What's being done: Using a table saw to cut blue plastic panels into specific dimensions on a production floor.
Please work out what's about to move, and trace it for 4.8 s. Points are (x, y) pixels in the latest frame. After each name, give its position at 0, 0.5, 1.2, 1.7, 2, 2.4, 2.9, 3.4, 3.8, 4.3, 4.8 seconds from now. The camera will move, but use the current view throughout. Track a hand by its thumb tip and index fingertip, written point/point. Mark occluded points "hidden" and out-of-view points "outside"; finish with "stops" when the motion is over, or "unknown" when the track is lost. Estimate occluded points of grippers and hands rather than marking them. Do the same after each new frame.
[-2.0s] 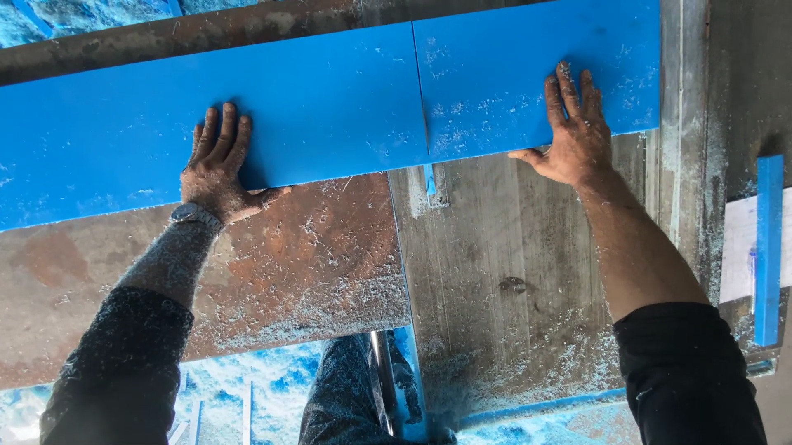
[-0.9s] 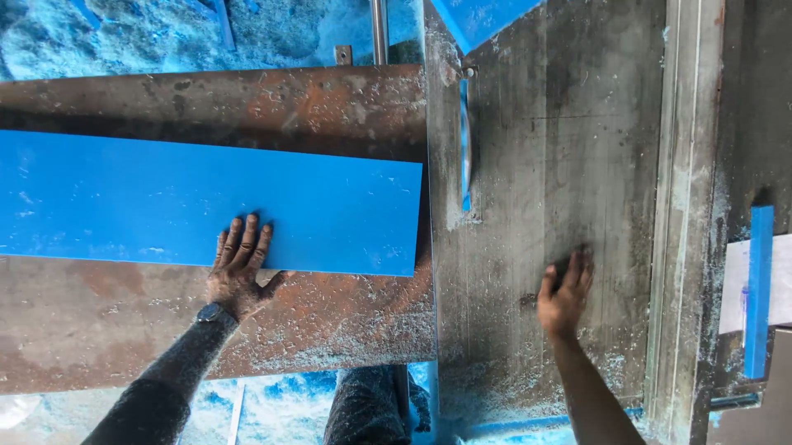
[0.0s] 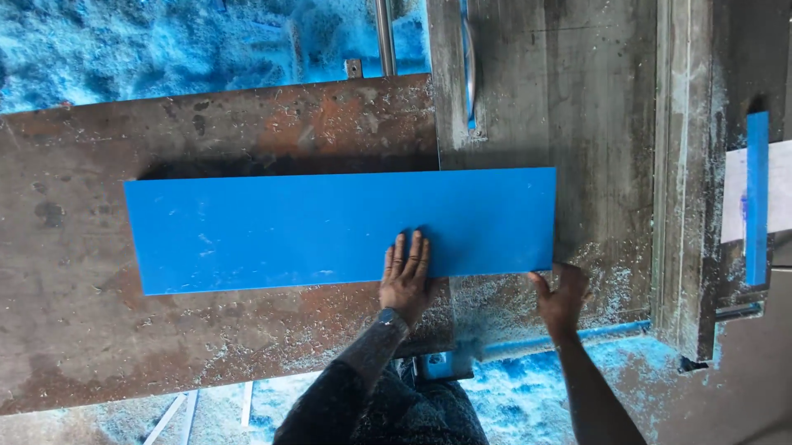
blue plastic panel: (344, 230) (425, 237) (423, 220) (433, 213) (434, 213) (444, 217) (454, 203) (433, 207) (443, 198) (440, 191) (431, 182)
left hand: (441, 279)/(428, 242) (312, 250)/(282, 234) (262, 242)/(232, 240) (272, 234)/(238, 235) (272, 236)/(239, 236) (281, 241)/(244, 237) (347, 274)/(320, 222) (327, 268)/(307, 216) (328, 261)/(306, 210) (326, 257)/(305, 203) (319, 247)/(297, 194)
right hand: (527, 275)/(550, 268) (573, 245)/(551, 272) (572, 248)/(549, 269) (573, 244)/(552, 263) (574, 241)/(552, 261) (580, 242)/(557, 263) (532, 255)/(558, 209) (524, 248)/(547, 201) (525, 242)/(545, 195) (524, 235)/(545, 187) (521, 226)/(544, 180)

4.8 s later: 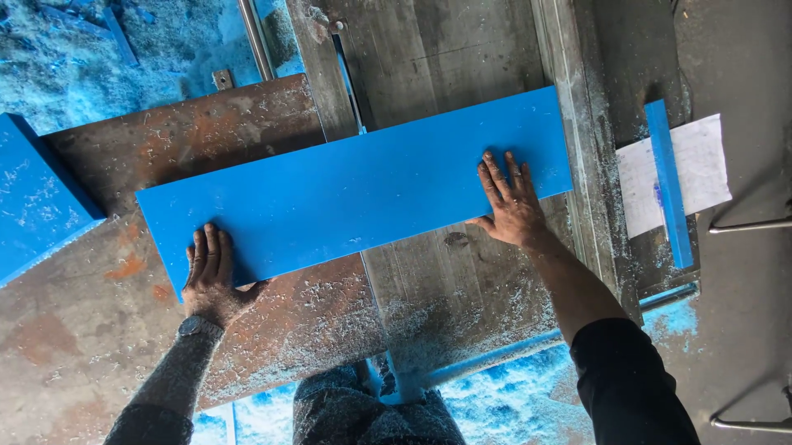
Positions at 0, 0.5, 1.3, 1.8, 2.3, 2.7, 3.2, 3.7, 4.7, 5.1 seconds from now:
blue plastic panel: (361, 192) (368, 182) (361, 162) (343, 150) (317, 150) (245, 160) (242, 145) (217, 225) (250, 310) (383, 273)
short blue plastic panel: hidden hidden hidden hidden (462, 99) (437, 100) (419, 59) (50, 235) stops
left hand: (263, 278)/(224, 231) (262, 267)/(224, 218) (257, 250)/(217, 200) (257, 236)/(206, 187) (256, 231)/(204, 181) (251, 225)/(199, 175) (244, 213)/(195, 165) (215, 297)/(173, 260) (198, 362)/(182, 377) (320, 308)/(287, 304)
right hand: (469, 218)/(478, 166) (469, 213)/(480, 159) (463, 193)/(476, 137) (459, 178)/(475, 121) (458, 171)/(473, 114) (457, 166)/(467, 105) (455, 130)/(462, 69) (521, 115)/(532, 101) (338, 316)/(356, 283) (479, 284)/(493, 285)

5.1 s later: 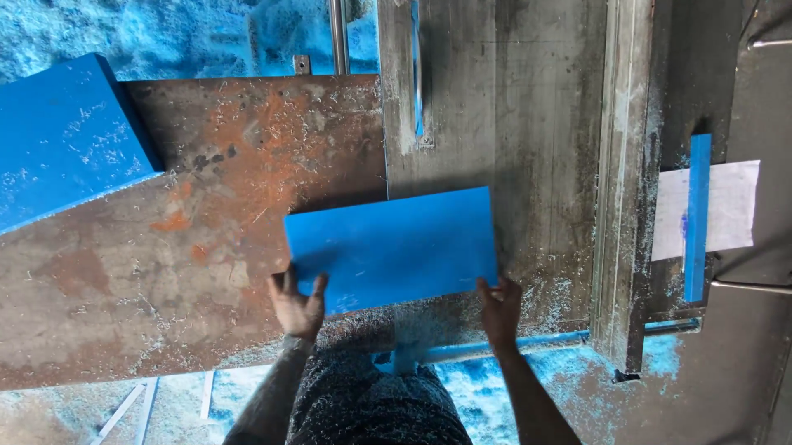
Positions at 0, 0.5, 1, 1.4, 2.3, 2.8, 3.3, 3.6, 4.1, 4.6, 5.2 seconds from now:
blue plastic panel: (392, 250) (473, 213) (477, 206) (475, 205) (473, 204) (516, 200) (519, 192) (529, 191) (519, 195) (530, 184) (532, 176)
left hand: (328, 269)/(296, 258) (415, 250)/(385, 226) (420, 248)/(388, 225) (424, 246)/(391, 221) (426, 246)/(396, 223) (456, 239)/(425, 210) (458, 228)/(424, 201) (460, 231)/(427, 202) (437, 241)/(411, 207) (393, 261)/(358, 215) (390, 268)/(358, 219)
right hand: (478, 278)/(489, 282) (549, 243)/(553, 258) (544, 237)/(552, 253) (543, 235)/(550, 249) (543, 235)/(550, 248) (568, 245)/(563, 250) (564, 231)/(561, 243) (499, 243)/(528, 219) (492, 246)/(513, 186) (497, 239)/(522, 180) (498, 230)/(523, 171)

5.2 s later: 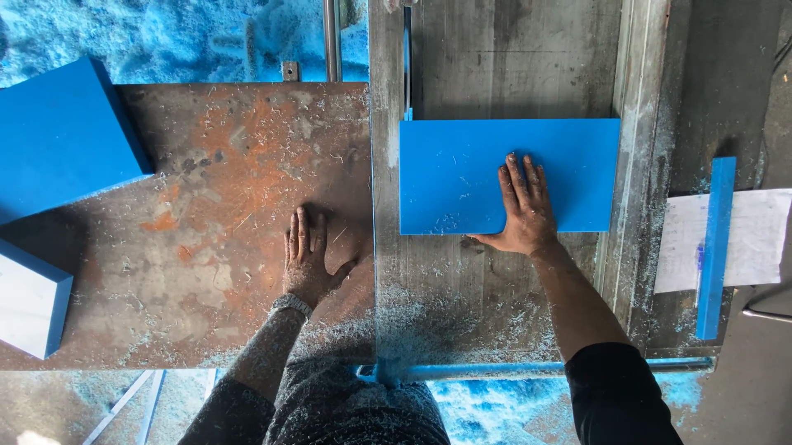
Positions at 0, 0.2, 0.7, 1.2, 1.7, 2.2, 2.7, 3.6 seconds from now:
blue plastic panel: (507, 176) (506, 172) (507, 160) (503, 141) (500, 124) (499, 107) (503, 90) (509, 39)
thin blue plastic strip: hidden hidden hidden hidden hidden (397, 110) (399, 97) (399, 72)
left hand: (355, 265)/(322, 213) (352, 263)/(320, 211) (353, 266)/(320, 215) (353, 269)/(318, 216) (354, 271)/(320, 219) (350, 276)/(317, 224) (351, 278)/(318, 229) (350, 279)/(320, 235)
right hand: (470, 231)/(497, 170) (467, 227)/(497, 165) (468, 216)/(496, 152) (466, 199)/(494, 131) (464, 185)/(494, 115) (465, 171)/(491, 99) (465, 156)/(493, 83) (470, 107)/(495, 28)

